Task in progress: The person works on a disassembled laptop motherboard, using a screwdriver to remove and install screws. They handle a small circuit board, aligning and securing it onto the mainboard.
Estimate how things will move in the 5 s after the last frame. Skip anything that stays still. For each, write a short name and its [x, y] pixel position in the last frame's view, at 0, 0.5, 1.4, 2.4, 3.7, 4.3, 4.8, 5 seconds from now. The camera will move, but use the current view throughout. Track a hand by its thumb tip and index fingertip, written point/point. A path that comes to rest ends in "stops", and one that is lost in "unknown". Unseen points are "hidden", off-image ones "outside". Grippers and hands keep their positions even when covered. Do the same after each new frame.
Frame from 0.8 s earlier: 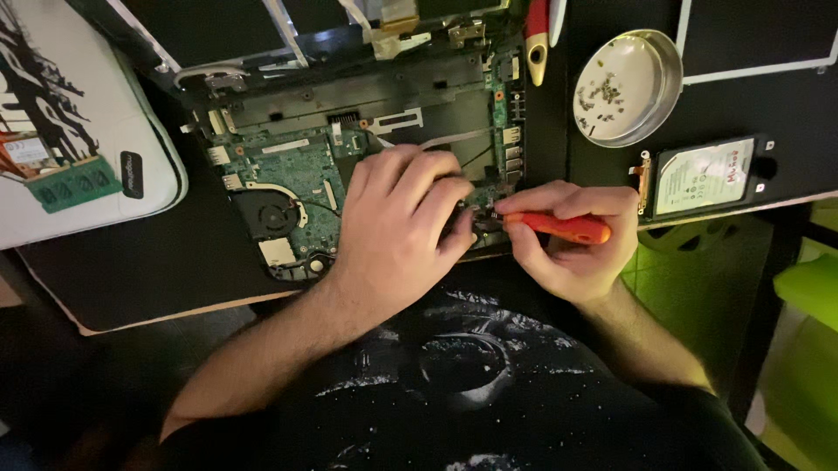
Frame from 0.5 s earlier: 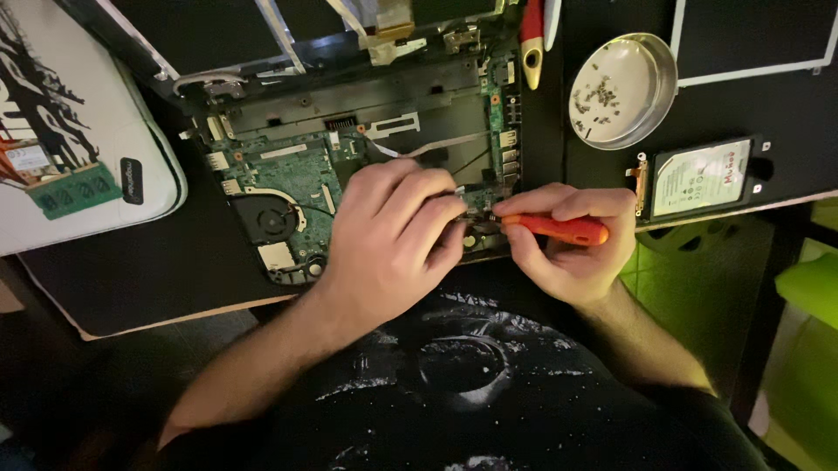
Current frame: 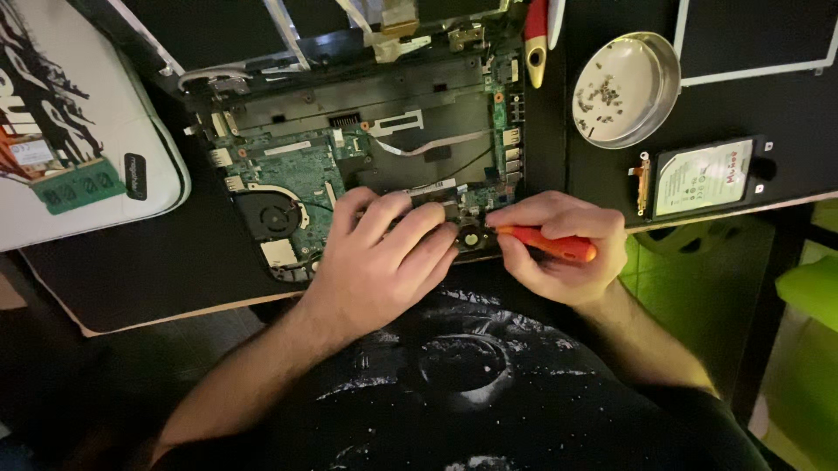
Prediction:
orange-handled screwdriver: [537, 241] [542, 243] [555, 232] [557, 215] [559, 210] [566, 211] [571, 221] [570, 217]
left hand: [455, 233]/[445, 231] [461, 233]/[454, 226] [471, 253]/[461, 217] [471, 249]/[461, 218] [469, 248]/[461, 219] [467, 249]/[461, 219] [468, 247]/[458, 220] [464, 240]/[459, 223]
right hand: [500, 238]/[553, 230] [502, 242]/[554, 234] [515, 229]/[576, 221] [523, 211]/[591, 207] [524, 207]/[591, 202] [529, 205]/[601, 202] [543, 219]/[613, 218] [542, 213]/[610, 216]

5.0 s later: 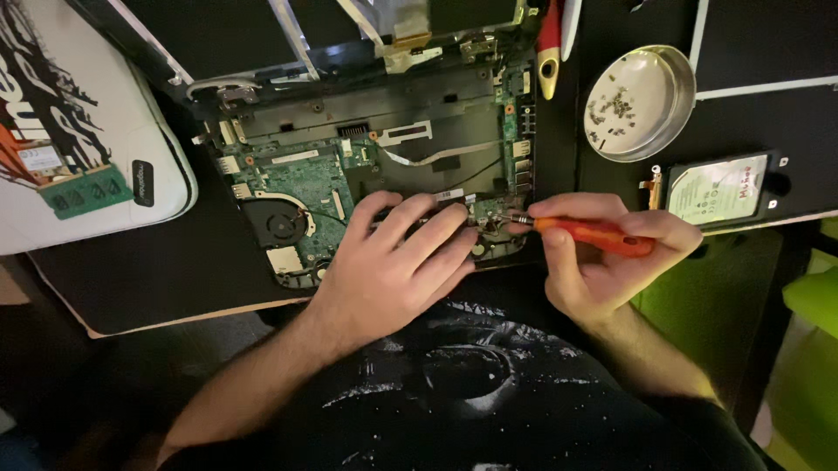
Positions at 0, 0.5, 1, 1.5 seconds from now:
orange-handled screwdriver: [581, 232] [598, 223] [595, 226] [571, 259]
left hand: [472, 249]/[467, 233] [457, 206]/[466, 219] [462, 224]/[461, 231] [470, 220]/[457, 228]
right hand: [552, 226]/[623, 232] [574, 216]/[638, 218] [570, 216]/[636, 220] [541, 240]/[534, 225]

